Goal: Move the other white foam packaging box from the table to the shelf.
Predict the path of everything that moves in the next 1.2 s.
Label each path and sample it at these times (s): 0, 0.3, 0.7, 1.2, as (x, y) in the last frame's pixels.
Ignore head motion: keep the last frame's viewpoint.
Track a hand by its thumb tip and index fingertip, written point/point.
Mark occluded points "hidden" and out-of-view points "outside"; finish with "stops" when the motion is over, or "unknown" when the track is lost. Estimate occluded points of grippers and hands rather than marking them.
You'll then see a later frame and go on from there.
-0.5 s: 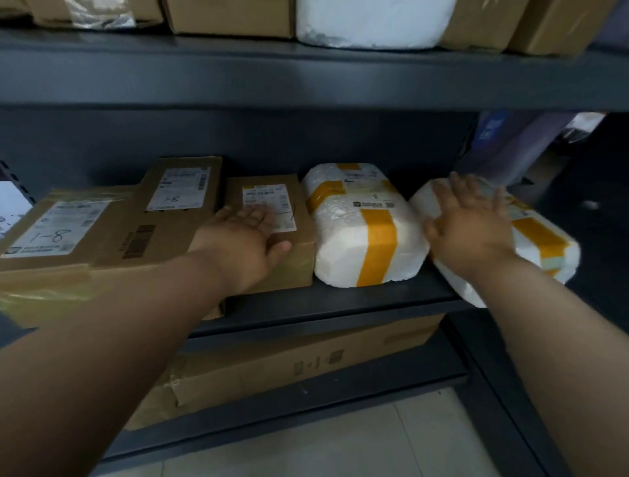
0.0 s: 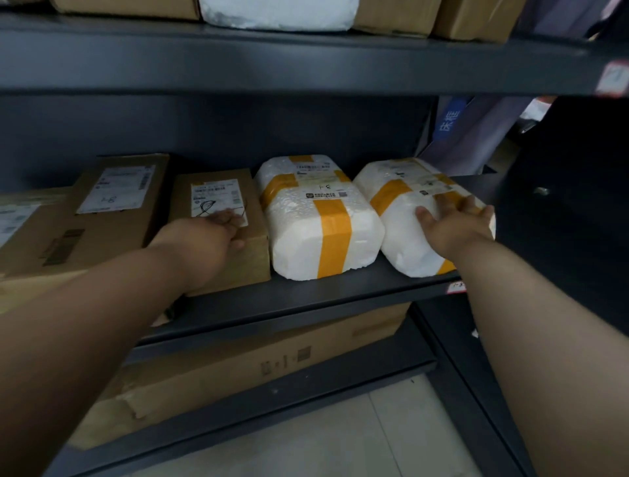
white foam box with orange tape: (423, 214) (413, 204) stops
left hand: (240, 235)/(242, 205) (238, 236)/(237, 205) (241, 238)/(236, 206) (117, 279)/(102, 227)
right hand: (417, 205)/(443, 192) (404, 194)/(429, 182) (353, 205)/(364, 178) (219, 265)/(226, 219)

